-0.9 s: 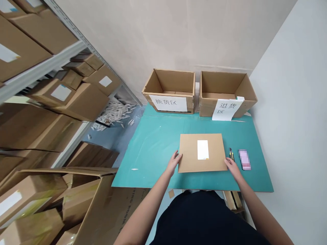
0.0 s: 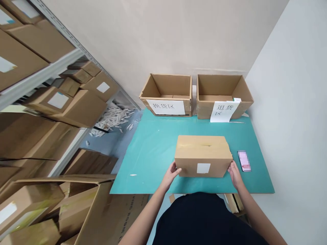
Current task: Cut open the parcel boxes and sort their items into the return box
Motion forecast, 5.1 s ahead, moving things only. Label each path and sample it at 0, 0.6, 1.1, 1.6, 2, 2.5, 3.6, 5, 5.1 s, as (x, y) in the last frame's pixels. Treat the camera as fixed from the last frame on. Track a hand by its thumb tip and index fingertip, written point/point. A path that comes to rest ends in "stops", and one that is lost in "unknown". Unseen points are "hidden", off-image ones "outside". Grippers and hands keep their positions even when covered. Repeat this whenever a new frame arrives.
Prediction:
taped cardboard parcel box: (203, 156) (203, 161) (201, 159) (200, 165) (201, 157) (202, 163) (202, 154) stops
left hand: (181, 168)/(180, 158) (181, 154)/(179, 148) (179, 159)/(175, 148) (173, 158)/(180, 157) (178, 162)/(178, 155) (182, 161)/(181, 155) (182, 168)/(178, 154) (174, 159)/(178, 155) (173, 159)/(177, 154)
right hand: (231, 162)/(228, 157) (226, 154)/(225, 149) (226, 157)/(227, 147) (227, 158)/(221, 155) (224, 162)/(224, 153) (222, 159)/(221, 154) (228, 162)/(227, 153) (225, 157)/(228, 147) (223, 157)/(226, 146)

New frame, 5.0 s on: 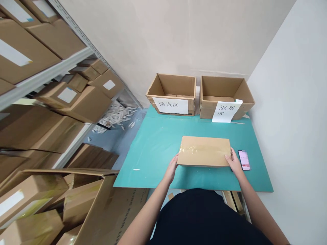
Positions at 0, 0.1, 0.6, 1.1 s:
taped cardboard parcel box: (204, 152) (203, 152) (204, 151) (213, 149)
left hand: (177, 155)/(181, 152) (176, 154)/(180, 151) (176, 155)/(180, 151) (187, 152)/(189, 153)
right hand: (226, 155)/(229, 145) (224, 154)/(228, 144) (207, 165)/(209, 152) (228, 164)/(229, 152)

